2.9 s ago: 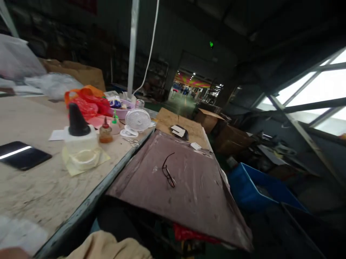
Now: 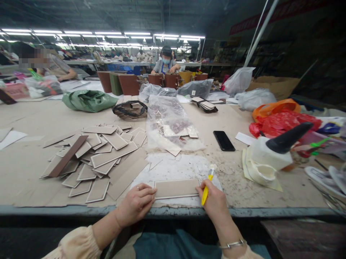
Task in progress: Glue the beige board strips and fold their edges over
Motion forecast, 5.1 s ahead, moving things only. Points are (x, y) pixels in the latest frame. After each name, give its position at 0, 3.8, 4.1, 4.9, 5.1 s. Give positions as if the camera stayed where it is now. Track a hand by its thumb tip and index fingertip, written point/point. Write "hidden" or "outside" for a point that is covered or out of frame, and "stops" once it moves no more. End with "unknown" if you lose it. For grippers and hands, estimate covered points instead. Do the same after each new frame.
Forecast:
yellow-handled glue brush: (207, 187) (241, 200) (244, 201) (238, 192) (236, 192)
beige board panel with white border: (177, 189) (198, 205) (199, 202) (193, 203) (192, 208)
left hand: (153, 200)/(156, 201) (181, 211)/(169, 216) (181, 207)/(177, 214) (176, 204)/(174, 215) (180, 213)/(176, 221)
right hand: (199, 186)/(202, 191) (223, 191)/(229, 198) (228, 191)/(235, 200) (221, 189)/(229, 190) (218, 190)/(227, 191)

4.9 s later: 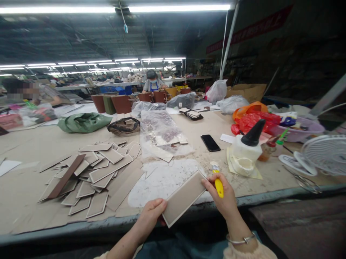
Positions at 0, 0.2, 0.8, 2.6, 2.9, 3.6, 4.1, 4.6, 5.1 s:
yellow-handled glue brush: (218, 182) (216, 182) (206, 187) hidden hidden (204, 185) (203, 186) (206, 185) (208, 185)
beige board panel with white border: (184, 199) (183, 203) (175, 222) hidden hidden (105, 164) (102, 156) stops
white backing strip with dark edge: (162, 154) (162, 154) (162, 154) (162, 154) (162, 154) (162, 154) (162, 154) (163, 157) (164, 161)
left hand: (169, 201)/(169, 214) (172, 208)/(171, 218) (170, 194)/(193, 220) unknown
right hand: (204, 182)/(212, 182) (202, 182)/(210, 183) (194, 185)/(200, 188) unknown

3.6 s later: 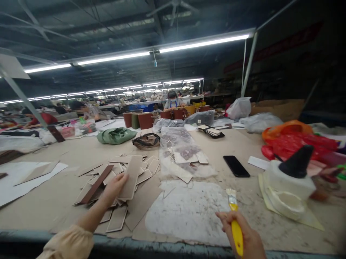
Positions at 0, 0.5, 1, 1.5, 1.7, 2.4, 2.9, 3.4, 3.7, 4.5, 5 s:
yellow-handled glue brush: (235, 222) (233, 223) (237, 223) (241, 223) (242, 223) (212, 218) (197, 216) (198, 215) (216, 215) (196, 218) (221, 218)
beige board panel with white border: (130, 178) (128, 169) stops
white backing strip with dark edge: (180, 173) (180, 173) (182, 177) (184, 181) (191, 214) (192, 222) (194, 221) (193, 220) (194, 219) stops
left hand: (131, 175)/(130, 177) (185, 190)/(183, 186) unknown

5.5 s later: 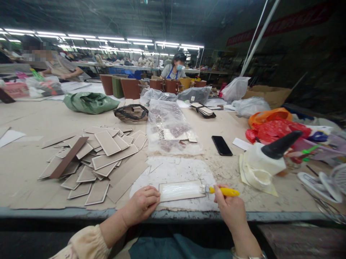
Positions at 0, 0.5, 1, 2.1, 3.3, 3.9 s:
yellow-handled glue brush: (219, 191) (217, 189) (216, 191) (189, 192) (224, 193) (228, 194)
left hand: (158, 202)/(160, 206) (158, 202)/(160, 207) (158, 202)/(161, 204) (158, 202)/(161, 205) (159, 202)/(160, 206) (129, 191)/(129, 181)
right hand: (216, 187)/(215, 189) (213, 184)/(212, 188) (209, 186)/(209, 192) (185, 187)/(183, 191) (217, 193)/(214, 190) (223, 191)/(222, 189)

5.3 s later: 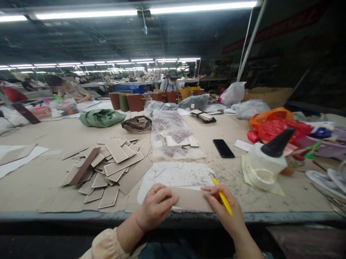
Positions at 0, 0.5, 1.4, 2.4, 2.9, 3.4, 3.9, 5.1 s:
yellow-handled glue brush: (221, 194) (222, 184) (209, 184) (208, 186) (207, 186) (207, 186) (207, 186) (216, 186)
white backing strip with dark edge: hidden (169, 194) (184, 193) (184, 193) (183, 194) (184, 194) stops
plain beige board strip: (192, 199) (192, 192) (184, 191) stops
left hand: (170, 200)/(178, 197) (163, 202)/(169, 202) (163, 203)/(167, 203) (163, 202)/(166, 204) stops
right hand: (208, 192)/(212, 196) (213, 186)/(214, 188) (201, 184)/(202, 185) (200, 185)/(201, 186) (202, 186)/(200, 187) (202, 186)/(200, 186) (201, 186)/(200, 187) (208, 187)/(208, 185)

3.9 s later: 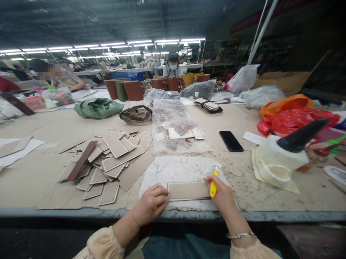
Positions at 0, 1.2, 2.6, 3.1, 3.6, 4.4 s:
yellow-handled glue brush: (214, 183) (224, 183) (218, 187) (225, 185) (234, 184) (237, 192)
white backing strip with dark edge: (189, 191) (191, 190) (189, 191) (190, 189) (192, 196) (203, 225)
plain beige board strip: (189, 191) (191, 190) (189, 191) (190, 189) (192, 196) (203, 225)
left hand: (167, 200)/(169, 203) (168, 199)/(168, 205) (168, 197)/(173, 196) (175, 194)/(176, 183) (182, 199)/(181, 202) (188, 200)/(215, 220)
right hand: (208, 183)/(206, 184) (216, 184)/(216, 182) (209, 188)/(208, 185) (217, 185)/(216, 179) (222, 183)/(223, 183) (223, 189)/(227, 192)

